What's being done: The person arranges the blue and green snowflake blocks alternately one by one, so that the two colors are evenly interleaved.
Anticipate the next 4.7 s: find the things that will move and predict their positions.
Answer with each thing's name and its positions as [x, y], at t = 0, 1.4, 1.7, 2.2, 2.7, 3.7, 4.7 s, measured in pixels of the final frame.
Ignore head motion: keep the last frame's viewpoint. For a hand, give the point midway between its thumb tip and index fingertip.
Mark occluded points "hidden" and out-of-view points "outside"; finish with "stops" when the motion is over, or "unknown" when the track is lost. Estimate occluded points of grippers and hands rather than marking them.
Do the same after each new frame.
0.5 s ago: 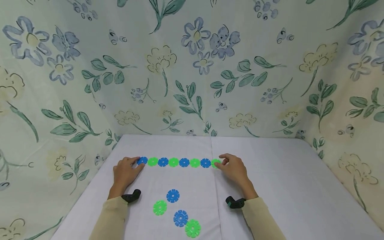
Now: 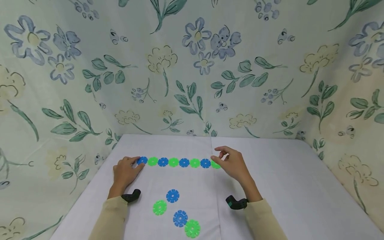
right hand: [216, 155] [191, 177] [185, 183] [179, 195] [179, 203] [178, 219] [180, 223]

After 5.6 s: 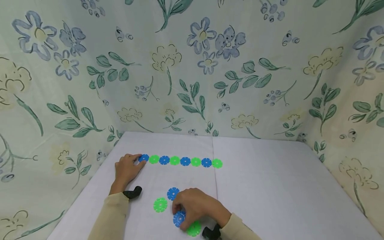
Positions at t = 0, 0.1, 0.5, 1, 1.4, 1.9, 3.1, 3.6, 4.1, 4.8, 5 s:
blue snowflake block: [179, 219] [179, 218] [179, 217] [179, 214] [181, 207] [185, 197] [218, 160] [224, 157] [227, 159] stops
right hand: [180, 223] [180, 224] [179, 221] [179, 218] [180, 211] [184, 200] [218, 161] [224, 158] [228, 159] [229, 162] [230, 163]

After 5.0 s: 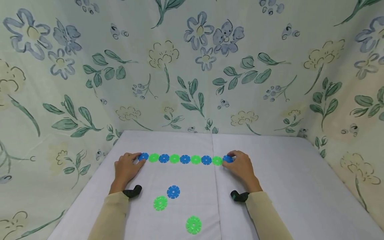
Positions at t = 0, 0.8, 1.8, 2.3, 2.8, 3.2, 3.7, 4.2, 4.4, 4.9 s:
right hand: [230, 160] [230, 161] [230, 162] [230, 162] [234, 158] [235, 153] [227, 156] [214, 169] [206, 178] [195, 202]

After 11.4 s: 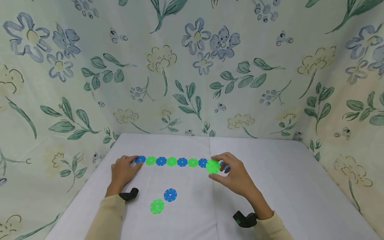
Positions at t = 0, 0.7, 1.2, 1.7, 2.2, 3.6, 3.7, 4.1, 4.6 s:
green snowflake block: [213, 167] [228, 155] [236, 155] [238, 160] [239, 164] [237, 166] stops
right hand: [213, 169] [230, 155] [239, 155] [241, 160] [241, 164] [239, 167] stops

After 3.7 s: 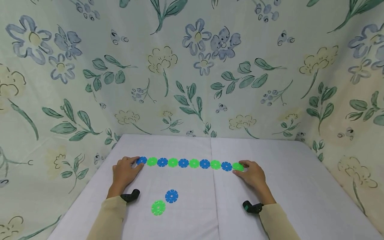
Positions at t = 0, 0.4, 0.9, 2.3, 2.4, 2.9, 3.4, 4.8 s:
right hand: [241, 168] [241, 168] [241, 168] [224, 147] [222, 146] [214, 146] [200, 154] [176, 182]

